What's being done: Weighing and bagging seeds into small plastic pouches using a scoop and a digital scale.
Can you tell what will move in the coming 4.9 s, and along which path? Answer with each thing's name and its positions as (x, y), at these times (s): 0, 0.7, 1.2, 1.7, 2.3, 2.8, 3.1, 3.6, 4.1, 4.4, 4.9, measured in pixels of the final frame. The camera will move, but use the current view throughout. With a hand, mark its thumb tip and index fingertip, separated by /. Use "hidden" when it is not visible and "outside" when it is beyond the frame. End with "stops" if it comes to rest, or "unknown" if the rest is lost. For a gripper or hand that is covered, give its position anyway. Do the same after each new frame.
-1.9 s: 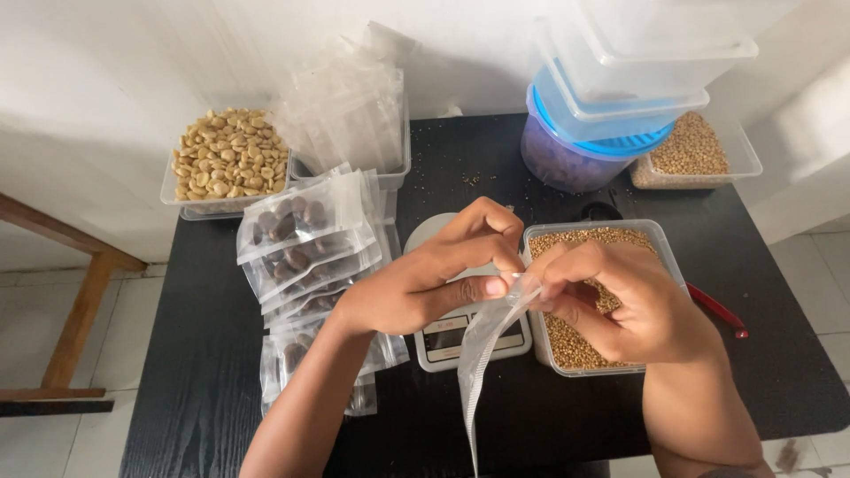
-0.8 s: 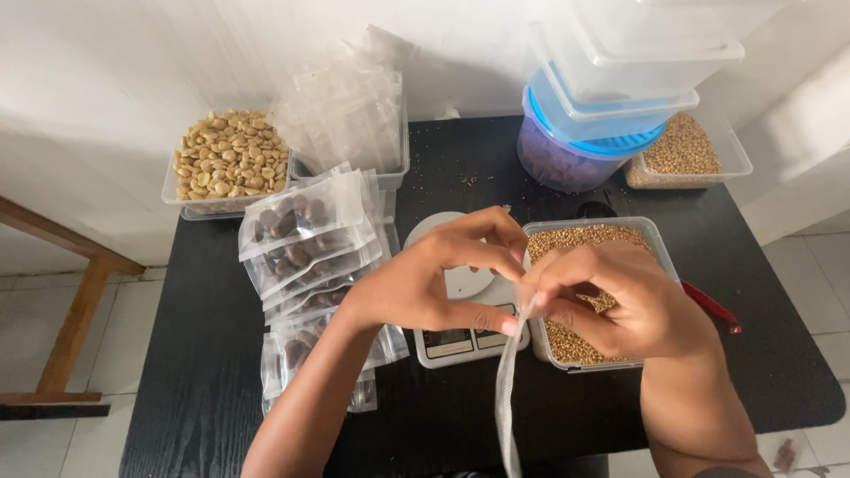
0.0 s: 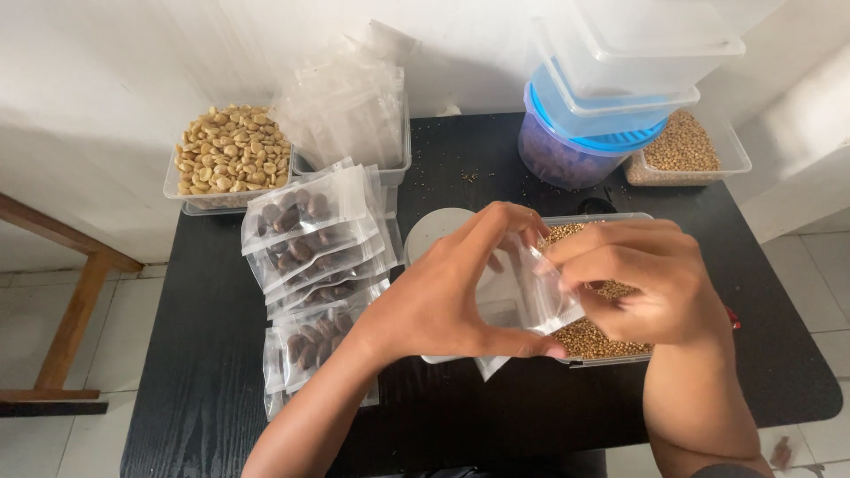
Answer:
clear plastic zip pouch: (513, 300) (508, 299) (508, 277) (502, 265) (515, 275) (513, 269) (512, 245) (534, 139) (454, 138) (462, 144) (462, 144)
left hand: (558, 356)/(544, 242) (534, 349)/(553, 237) (539, 331)/(529, 204) (534, 320)/(518, 198) (541, 310)/(542, 207) (532, 298)/(546, 201) (511, 282)/(531, 184) (391, 193)/(374, 134) (338, 149)/(336, 116) (329, 115)/(328, 93) (347, 111)/(346, 102)
right hand: (559, 264)/(568, 286) (542, 283)/(540, 281) (555, 268)/(555, 266) (587, 234)/(586, 249) (537, 257)/(568, 271) (541, 247)/(561, 262) (555, 237)/(549, 234) (572, 136)/(595, 91) (451, 137)/(487, 122) (386, 112)/(383, 89) (378, 111)/(370, 87)

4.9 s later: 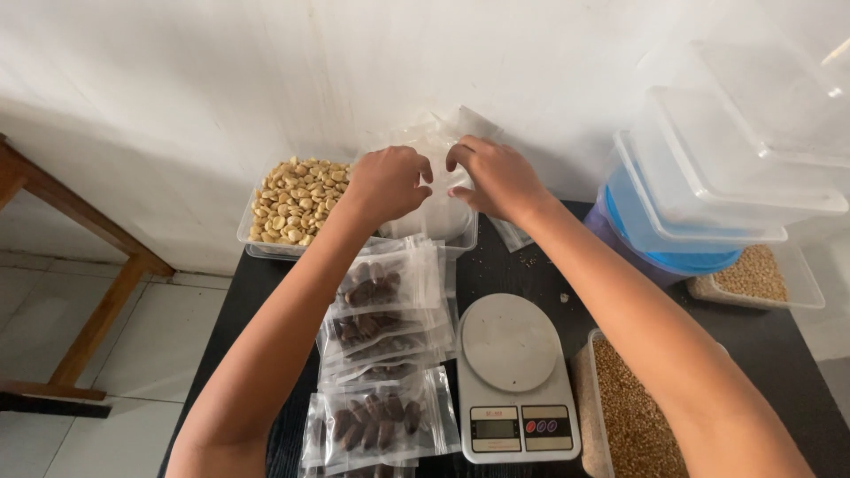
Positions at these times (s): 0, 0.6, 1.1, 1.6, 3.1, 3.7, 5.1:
clear plastic zip pouch: hidden (488, 198) (626, 351) (639, 384) (640, 327) (642, 337) (610, 390)
left hand: (428, 189)/(427, 181) (476, 212)/(486, 178) (656, 395)/(650, 323) (649, 433)/(652, 353) (593, 385)/(598, 365) (616, 374)/(606, 377) (650, 477)/(644, 332)
right hand: (457, 194)/(454, 172) (521, 207)/(527, 204) (644, 367)/(669, 383) (662, 371)/(660, 392) (633, 377)/(631, 384) (648, 376)/(644, 391) (626, 379)/(697, 410)

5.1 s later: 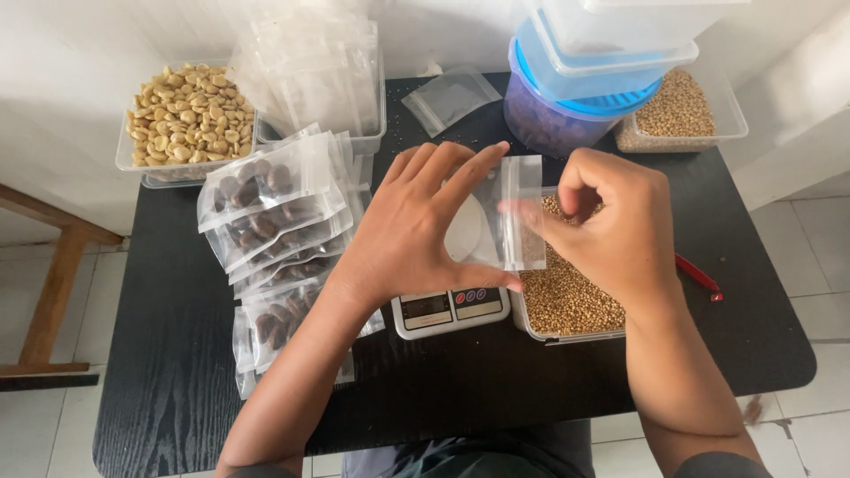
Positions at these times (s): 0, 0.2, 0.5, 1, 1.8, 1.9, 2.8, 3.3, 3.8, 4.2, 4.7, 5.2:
clear plastic zip pouch: (483, 219) (481, 223) (468, 212) (475, 235) (520, 234) (520, 220) (536, 166) (566, 154) (548, 153) (542, 156) (539, 202) (526, 234)
black measuring scoop: hidden hidden hidden hidden hidden hidden (647, 182) (647, 182) (653, 213) (717, 195) (680, 203) (632, 219)
left hand: (524, 291)/(507, 149) (519, 290)/(506, 162) (505, 262)/(486, 161) (505, 292)/(514, 195) (560, 304)/(540, 203) (561, 279)/(535, 190) (574, 203)/(530, 133) (604, 193)/(568, 121) (582, 183)/(555, 121) (587, 195)/(543, 111) (577, 247)/(552, 160) (557, 283)/(547, 185)
right hand: (501, 207)/(570, 221) (503, 210)/(533, 214) (532, 210)/(500, 196) (505, 259)/(484, 245) (591, 259)/(562, 249) (649, 214)/(621, 209) (657, 167)/(640, 165) (646, 239)/(634, 233) (632, 236)/(627, 209) (715, 207)/(685, 202) (683, 196)/(660, 204) (628, 230)/(636, 224)

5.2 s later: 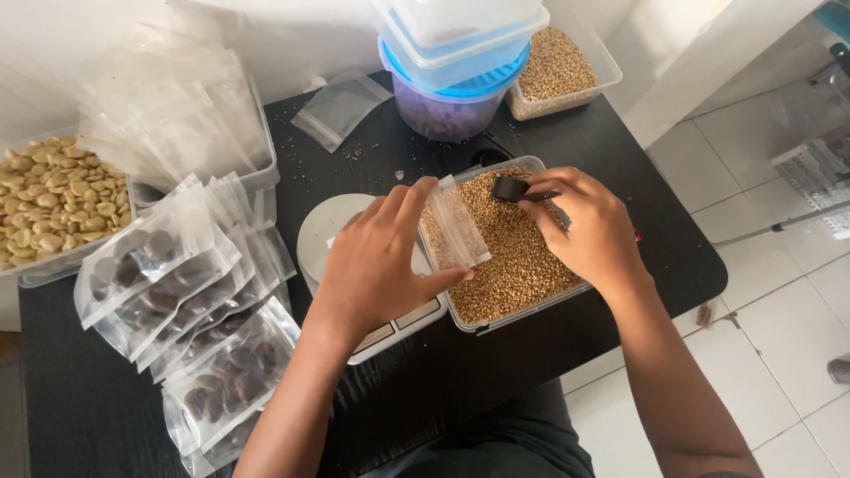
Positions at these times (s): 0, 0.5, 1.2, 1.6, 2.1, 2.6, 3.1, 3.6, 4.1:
clear plastic zip pouch: (428, 236) (430, 231) (439, 256) (447, 261) (445, 262) (424, 235) (428, 236) (438, 239) (460, 233)
black measuring scoop: (527, 193) (524, 194) (519, 200) (519, 200) (519, 200) (519, 200) (519, 192) (529, 192) (542, 184)
left hand: (470, 275)/(434, 184) (465, 263)/(433, 187) (476, 304)/(468, 212) (420, 320)/(442, 225) (477, 314)/(469, 213) (466, 266)/(447, 196) (470, 275)/(438, 193) (481, 273)/(450, 199) (493, 268)/(460, 194)
right hand: (526, 204)/(532, 196) (518, 205)/(523, 200) (484, 293)/(449, 278) (490, 297)/(448, 270) (487, 308)/(528, 290) (600, 177)/(594, 167) (519, 201)/(532, 214) (537, 182)/(558, 212) (561, 178)/(564, 175)

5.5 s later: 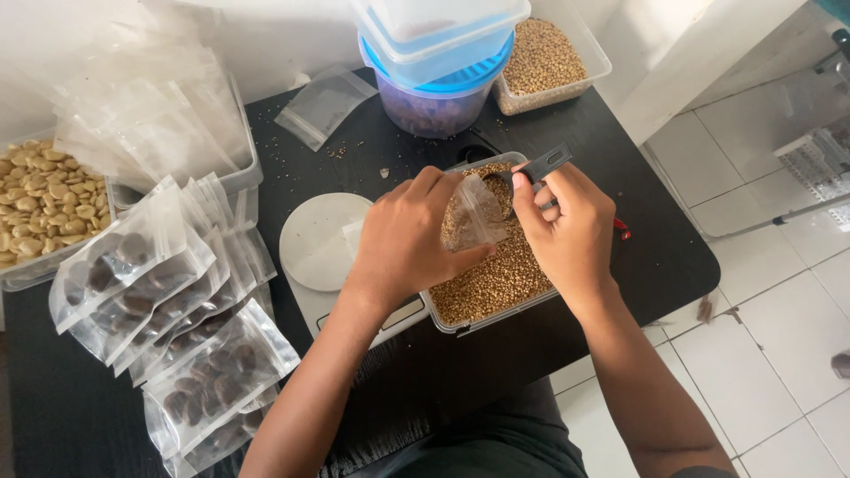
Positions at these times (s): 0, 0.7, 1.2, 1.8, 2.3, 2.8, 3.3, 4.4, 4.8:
clear plastic zip pouch: (458, 219) (472, 210) (475, 205) (453, 198) (430, 199) (368, 197) (389, 214) (321, 221) (344, 211)
black measuring scoop: (519, 174) (532, 170) (534, 173) (506, 171) (483, 178) (495, 165) (491, 200) (479, 218) (501, 198)
left hand: (489, 255)/(458, 180) (510, 240)/(470, 164) (511, 236)/(468, 161) (496, 212)/(437, 144) (487, 213)/(416, 145) (400, 193)/(385, 140) (425, 213)/(401, 144) (271, 208)/(343, 120) (312, 196)/(367, 125)
right hand: (523, 179)/(523, 163) (536, 165)/(529, 152) (528, 179)/(521, 162) (507, 178)/(500, 165) (490, 186)/(493, 174) (499, 165)/(497, 155) (499, 213)/(490, 207) (488, 236)/(482, 209) (492, 197)/(506, 207)

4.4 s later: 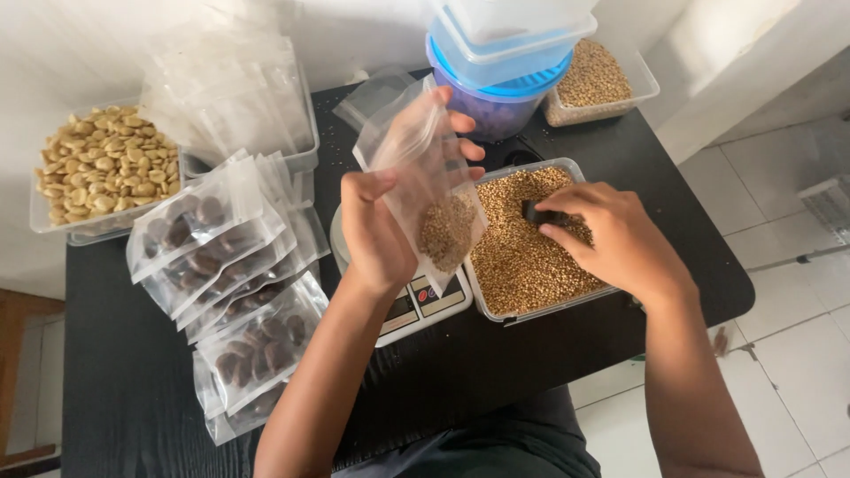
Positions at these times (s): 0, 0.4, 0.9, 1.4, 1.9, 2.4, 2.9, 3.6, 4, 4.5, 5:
clear plastic zip pouch: (425, 189) (435, 186) (458, 184) (493, 205) (504, 226) (513, 219) (515, 217) (520, 214) (524, 210) (517, 199) (510, 194)
black measuring scoop: (542, 212) (562, 197) (565, 205) (575, 202) (589, 190) (583, 187) (574, 188) (574, 178) (576, 175) (569, 174) (568, 174)
left hand: (388, 170)/(455, 99) (415, 167)/(462, 110) (453, 164)/(474, 106) (535, 249)/(504, 152) (541, 265)/(515, 182) (541, 260)/(518, 179) (540, 256)/(523, 179) (545, 249)/(527, 170) (548, 249)/(529, 169) (549, 230)/(521, 155) (545, 219)/(513, 146)
right hand: (543, 233)/(539, 206) (550, 196)/(562, 208) (580, 181)/(579, 196) (592, 179)/(591, 208) (626, 161)/(595, 181) (612, 162)/(589, 182) (589, 170)/(584, 191) (577, 168)/(578, 175) (575, 173)/(572, 176) (569, 189)/(568, 164) (564, 187)/(561, 167)

